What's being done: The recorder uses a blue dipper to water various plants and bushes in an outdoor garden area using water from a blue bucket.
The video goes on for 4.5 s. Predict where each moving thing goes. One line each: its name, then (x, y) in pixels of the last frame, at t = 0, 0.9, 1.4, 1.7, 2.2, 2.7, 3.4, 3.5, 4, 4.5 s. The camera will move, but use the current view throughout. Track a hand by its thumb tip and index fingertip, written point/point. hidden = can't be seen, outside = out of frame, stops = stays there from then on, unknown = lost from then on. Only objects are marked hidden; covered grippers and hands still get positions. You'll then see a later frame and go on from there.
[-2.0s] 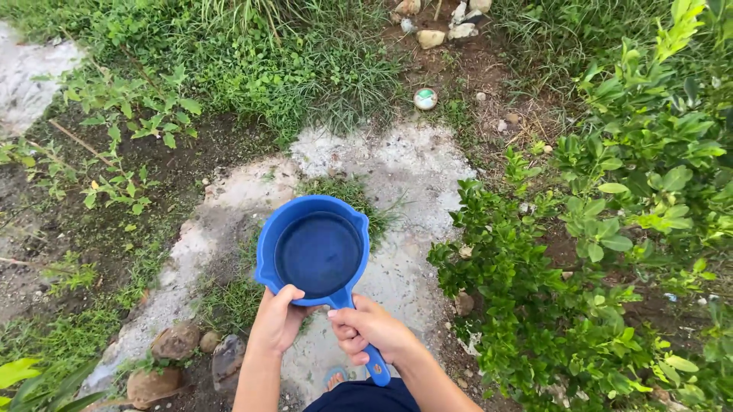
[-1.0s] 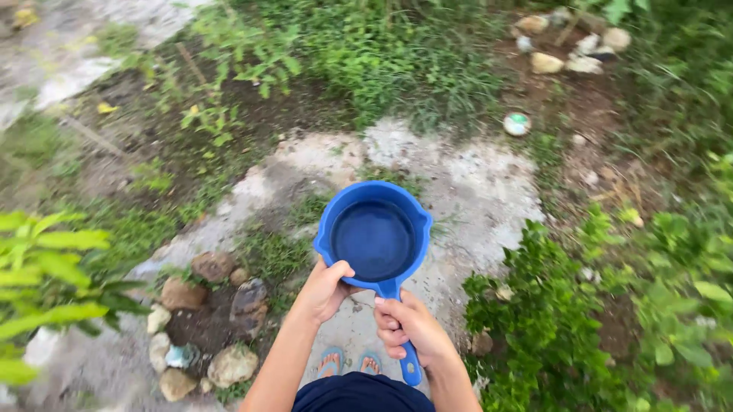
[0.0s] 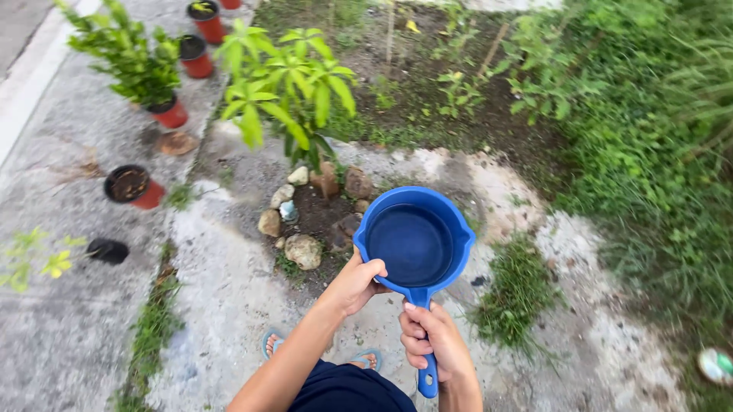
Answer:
blue plastic water dipper: (413, 241) (162, 216) (116, 217) (141, 196) (277, 124) (345, 90) (350, 63) (349, 59) (343, 53) (356, 74)
left hand: (385, 269)/(386, 239) (155, 260)/(155, 230) (111, 261)/(117, 234) (130, 236)/(136, 211) (239, 171)/(242, 154) (263, 150)/(266, 137) (257, 132)/(259, 118) (258, 131)/(259, 116) (256, 132)/(257, 116) (261, 135)/(262, 122)
right hand: (410, 304)/(417, 319) (169, 279)/(188, 291) (123, 279)/(122, 281) (155, 254)/(173, 260) (276, 173)/(285, 183) (330, 128)/(335, 135) (335, 97)/(339, 103) (333, 93)/(337, 98) (330, 87)/(335, 94) (346, 109)/(352, 113)

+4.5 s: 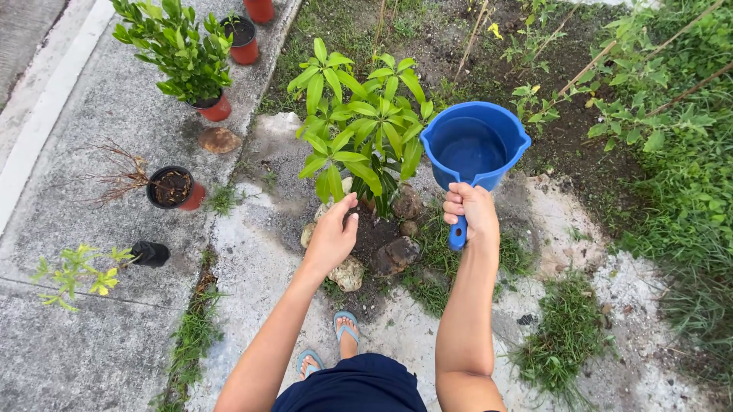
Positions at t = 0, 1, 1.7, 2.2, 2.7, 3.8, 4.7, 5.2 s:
blue plastic water dipper: (473, 145) (411, 198) (429, 209) (469, 211) (462, 201) (454, 184) (369, 199) (91, 330)
left hand: (354, 215)/(354, 194) (384, 224)/(375, 202) (357, 204)/(361, 178) (350, 186)/(359, 172) (362, 182)/(372, 166) (370, 181)/(379, 164) (301, 245)/(321, 237) (50, 392)/(85, 358)
right hand: (453, 184)/(461, 192) (392, 268)/(384, 262) (387, 272)/(394, 277) (432, 255)/(441, 262) (429, 237)/(437, 241) (422, 221)/(428, 225) (384, 280)/(389, 276) (182, 385)/(185, 376)

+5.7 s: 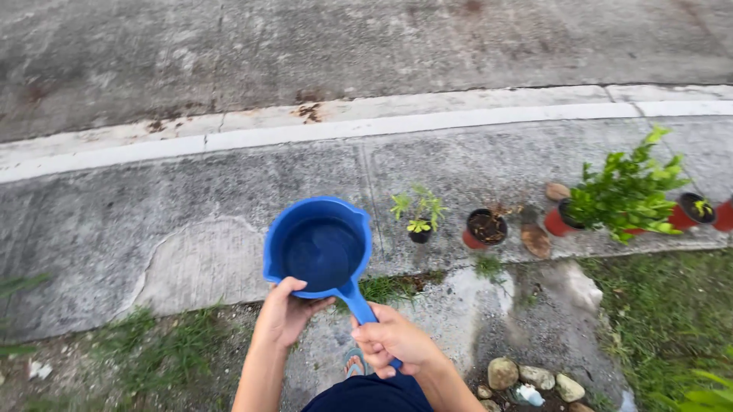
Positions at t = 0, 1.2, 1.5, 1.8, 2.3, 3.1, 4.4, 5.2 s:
blue plastic water dipper: (320, 247) (209, 58) (231, 18) outside outside outside outside outside
left hand: (302, 282)/(311, 266) (209, 89)/(213, 88) (226, 46)/(230, 45) (241, 14)/(248, 16) outside outside outside outside
right hand: (356, 332)/(361, 327) (260, 88)/(261, 88) (267, 53)/(268, 55) (270, 28)/(271, 28) (308, 5)/(309, 6) outside outside outside

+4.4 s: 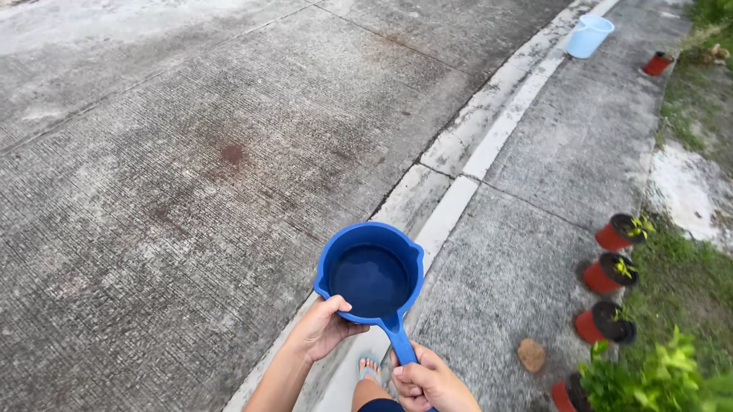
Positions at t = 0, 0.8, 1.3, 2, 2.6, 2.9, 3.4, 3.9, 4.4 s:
blue plastic water dipper: (370, 272) (285, 156) (193, 125) (120, 74) (62, 56) (28, 41) outside outside outside
left hand: (348, 302)/(361, 291) (283, 182)/(280, 175) (192, 147)/(191, 143) (127, 94)/(126, 94) (63, 69)/(60, 72) (28, 52)/(27, 56) outside outside outside
right hand: (399, 371)/(398, 363) (332, 194)/(332, 195) (234, 150)/(238, 152) (157, 76)/(158, 85) (93, 63)/(95, 66) (60, 51)/(62, 55) (19, 30)/(21, 35) outside outside

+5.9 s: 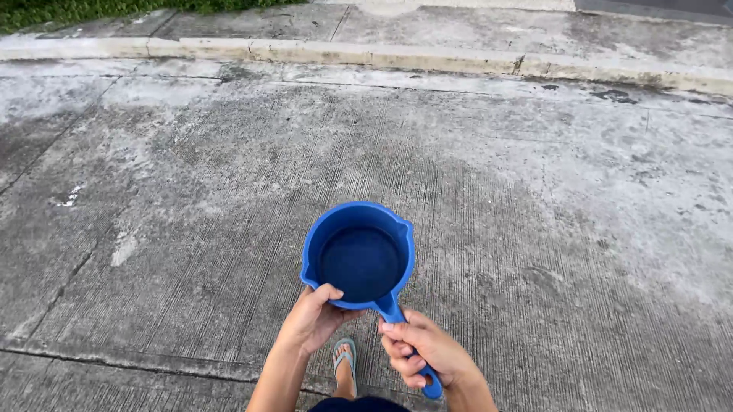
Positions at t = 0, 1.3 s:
blue plastic water dipper: (359, 256) (418, 58)
left hand: (339, 291)/(346, 269) (404, 77)/(406, 77)
right hand: (385, 324)/(389, 331) (429, 81)/(430, 87)

